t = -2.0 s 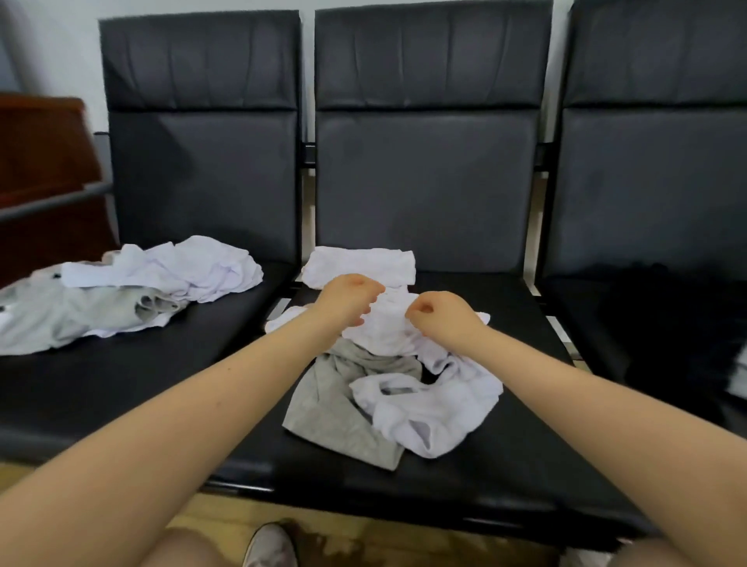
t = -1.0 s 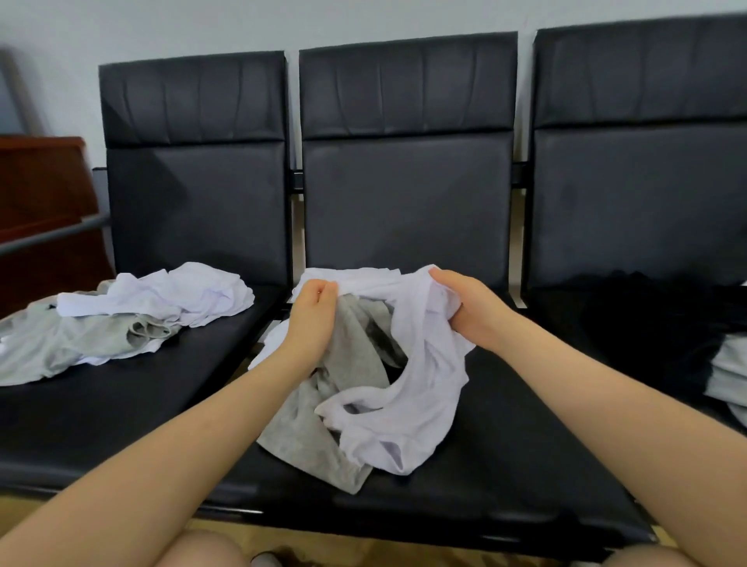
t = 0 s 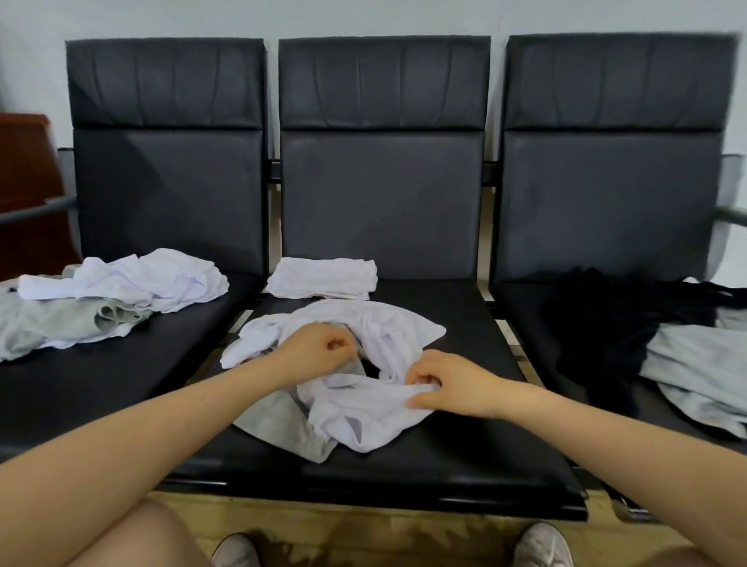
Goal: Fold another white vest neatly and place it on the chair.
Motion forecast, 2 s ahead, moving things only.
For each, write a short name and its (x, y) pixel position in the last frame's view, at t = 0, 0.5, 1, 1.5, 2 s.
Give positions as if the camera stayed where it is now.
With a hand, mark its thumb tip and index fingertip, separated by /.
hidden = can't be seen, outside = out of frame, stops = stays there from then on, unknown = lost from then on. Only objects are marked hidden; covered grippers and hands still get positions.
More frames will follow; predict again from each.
white vest: (379, 362) (388, 344) (387, 342) (404, 337) (400, 335)
left hand: (351, 348)/(356, 362) (372, 328)/(359, 348) (331, 278)/(344, 292) (345, 282)/(353, 289) (363, 296)/(369, 305)
right hand: (406, 402)/(407, 395) (469, 317)/(466, 324) (389, 431)/(423, 433) (489, 322)/(493, 312) (498, 312)/(490, 309)

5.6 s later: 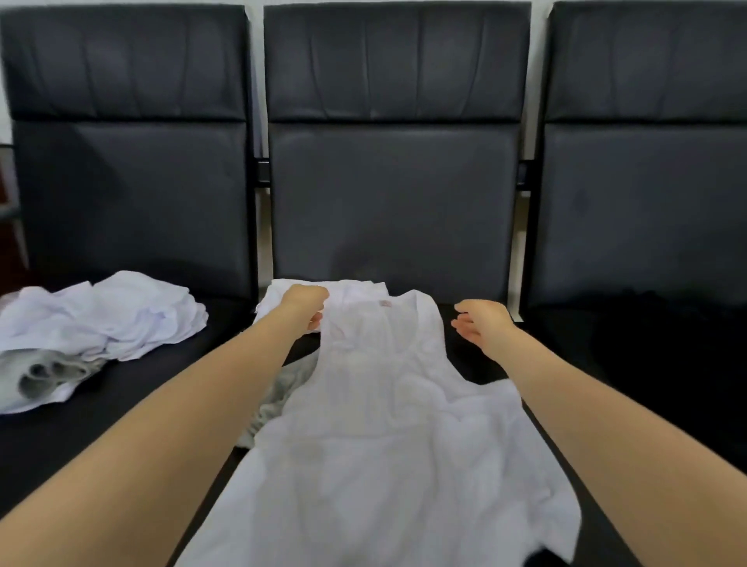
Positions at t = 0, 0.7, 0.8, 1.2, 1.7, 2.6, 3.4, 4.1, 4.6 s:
white vest: (379, 450) (367, 499) (367, 496) (356, 478) (358, 498) (363, 492) (343, 474) (393, 492) (445, 488)
left hand: (325, 295)/(325, 299) (306, 389)/(283, 413) (285, 371)/(287, 389) (260, 373)/(260, 362) (355, 434)/(357, 445) (397, 382)/(412, 397) (358, 363)/(365, 383) (379, 424)/(361, 455) outside
right hand: (457, 308)/(459, 310) (501, 400)/(509, 418) (508, 372)/(504, 381) (531, 365)/(526, 365) (526, 457)/(576, 485) (552, 360)/(567, 373) (460, 434)/(456, 429) (618, 321)/(658, 348) (588, 508)/(582, 493)

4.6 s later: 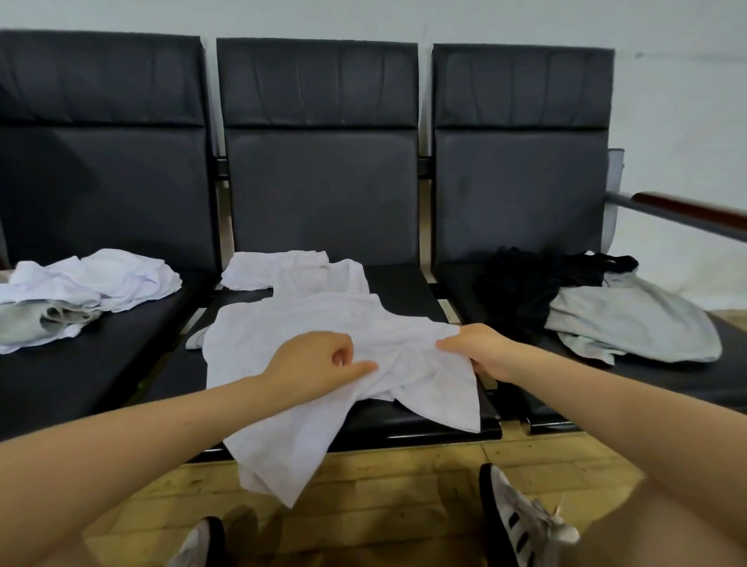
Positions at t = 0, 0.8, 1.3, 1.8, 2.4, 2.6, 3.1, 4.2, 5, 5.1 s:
white vest: (356, 351) (356, 386) (349, 398) (337, 390) (330, 389) (329, 389) (335, 370) (318, 350) (327, 399) (323, 396)
left hand: (373, 362)/(344, 366) (298, 383)/(280, 390) (237, 330)/(222, 354) (243, 325)/(238, 330) (212, 311)/(213, 317) (245, 289)/(243, 298) (278, 262)/(272, 270) (264, 192)/(265, 205) (272, 290)/(269, 299) (281, 283)/(268, 274)
right hand: (434, 344)/(437, 345) (445, 365)/(459, 381) (411, 322)/(426, 331) (395, 320)/(405, 325) (406, 309)/(407, 310) (402, 306)/(400, 308) (375, 272)/(378, 283) (366, 205)/(369, 208) (350, 296)/(351, 299) (348, 290)/(358, 278)

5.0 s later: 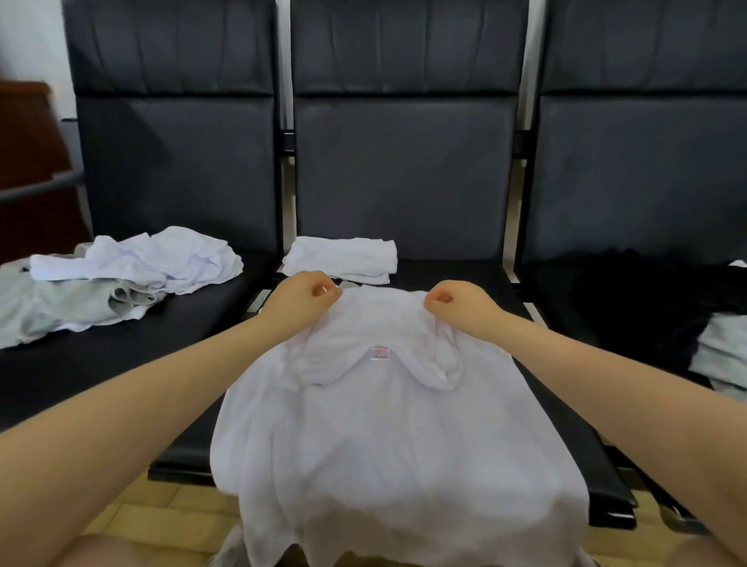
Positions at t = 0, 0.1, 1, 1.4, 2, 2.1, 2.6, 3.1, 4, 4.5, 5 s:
white vest: (391, 421) (386, 413) (388, 393) (389, 356) (402, 402) (402, 402) (392, 404) (386, 385) (385, 385) (375, 371) (382, 369)
left hand: (337, 288)/(333, 298) (347, 279)/(333, 267) (328, 266)/(321, 268) (332, 248)/(325, 250) (345, 294)/(342, 295) (330, 326)/(323, 323) (267, 394)/(252, 417) (243, 378)/(233, 365) (348, 410)/(339, 413) (349, 425)/(350, 426) (390, 416)/(349, 427)
right hand: (427, 302)/(426, 304) (422, 293)/(433, 277) (442, 277)/(442, 278) (432, 257)/(440, 264) (447, 313)/(445, 321) (458, 353)/(460, 360) (506, 415)/(523, 424) (515, 379)/(520, 380) (411, 420)/(415, 421) (387, 466)/(396, 421) (424, 371)/(446, 405)

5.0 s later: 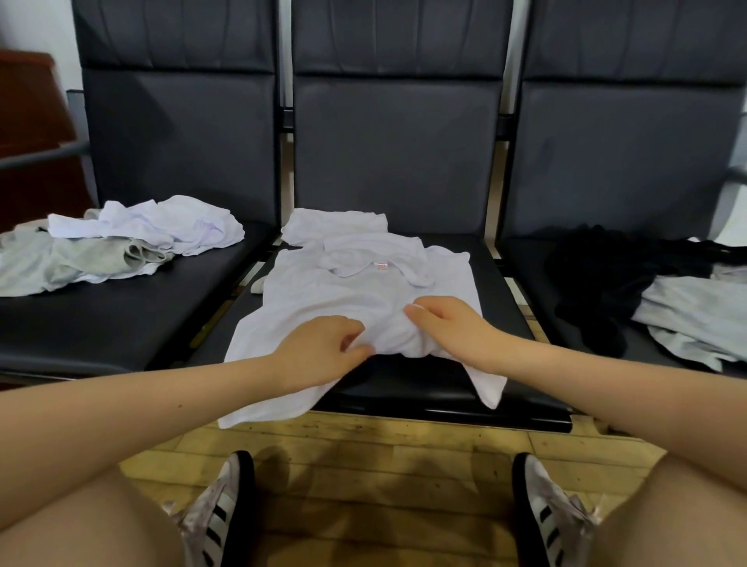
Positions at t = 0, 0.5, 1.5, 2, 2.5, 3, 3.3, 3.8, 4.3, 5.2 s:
white vest: (371, 310) (389, 300) (381, 321) (374, 291) (374, 283) (370, 286) (375, 285) (374, 278) (364, 280) (350, 281)
left hand: (377, 345)/(343, 352) (320, 284)/(317, 308) (282, 292)/(292, 304) (256, 236)/(267, 251) (284, 227)/(279, 241) (277, 235)/(270, 236) (325, 233)/(327, 239) (384, 289)/(380, 293) (369, 276)/(362, 272) (362, 255)/(352, 265)
right hand: (406, 306)/(423, 333) (488, 269)/(488, 284) (480, 308)/(484, 325) (497, 240)/(500, 252) (469, 244)/(470, 253) (462, 253)/(475, 245) (461, 272)/(476, 279) (451, 277)/(470, 281) (442, 258)/(448, 259) (399, 271)/(405, 282)

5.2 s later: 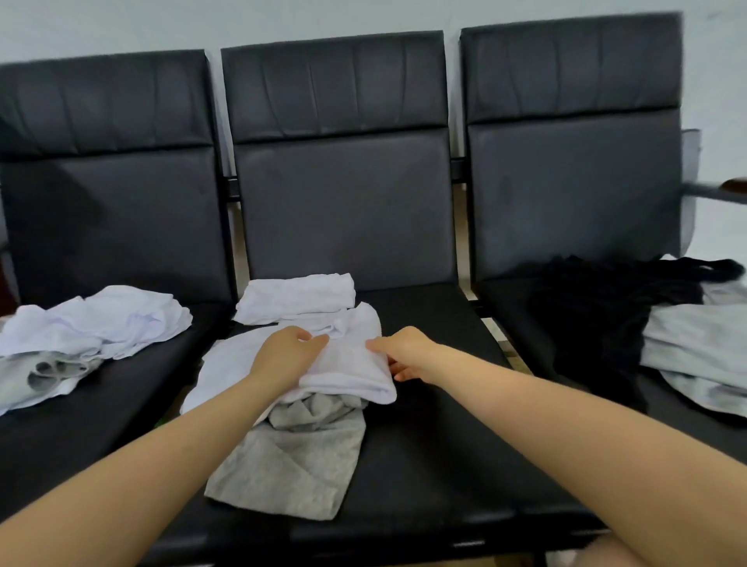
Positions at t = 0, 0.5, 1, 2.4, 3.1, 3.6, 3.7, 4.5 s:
white vest: (315, 362) (324, 362) (315, 363) (283, 364) (273, 373) (293, 361) (289, 340) (234, 345)
left hand: (325, 333)/(314, 346) (320, 316)/(321, 336) (293, 309)/(298, 309) (227, 353)/(241, 359) (239, 366)/(237, 385) (258, 334)/(263, 356) (245, 311)/(259, 334) (197, 311)/(218, 307)
right hand: (370, 345)/(380, 355) (375, 360)/(385, 368) (355, 347)/(381, 361) (305, 298)/(311, 296) (270, 356)/(299, 348) (295, 310)/(301, 315) (299, 293)/(299, 299) (264, 350)/(261, 357)

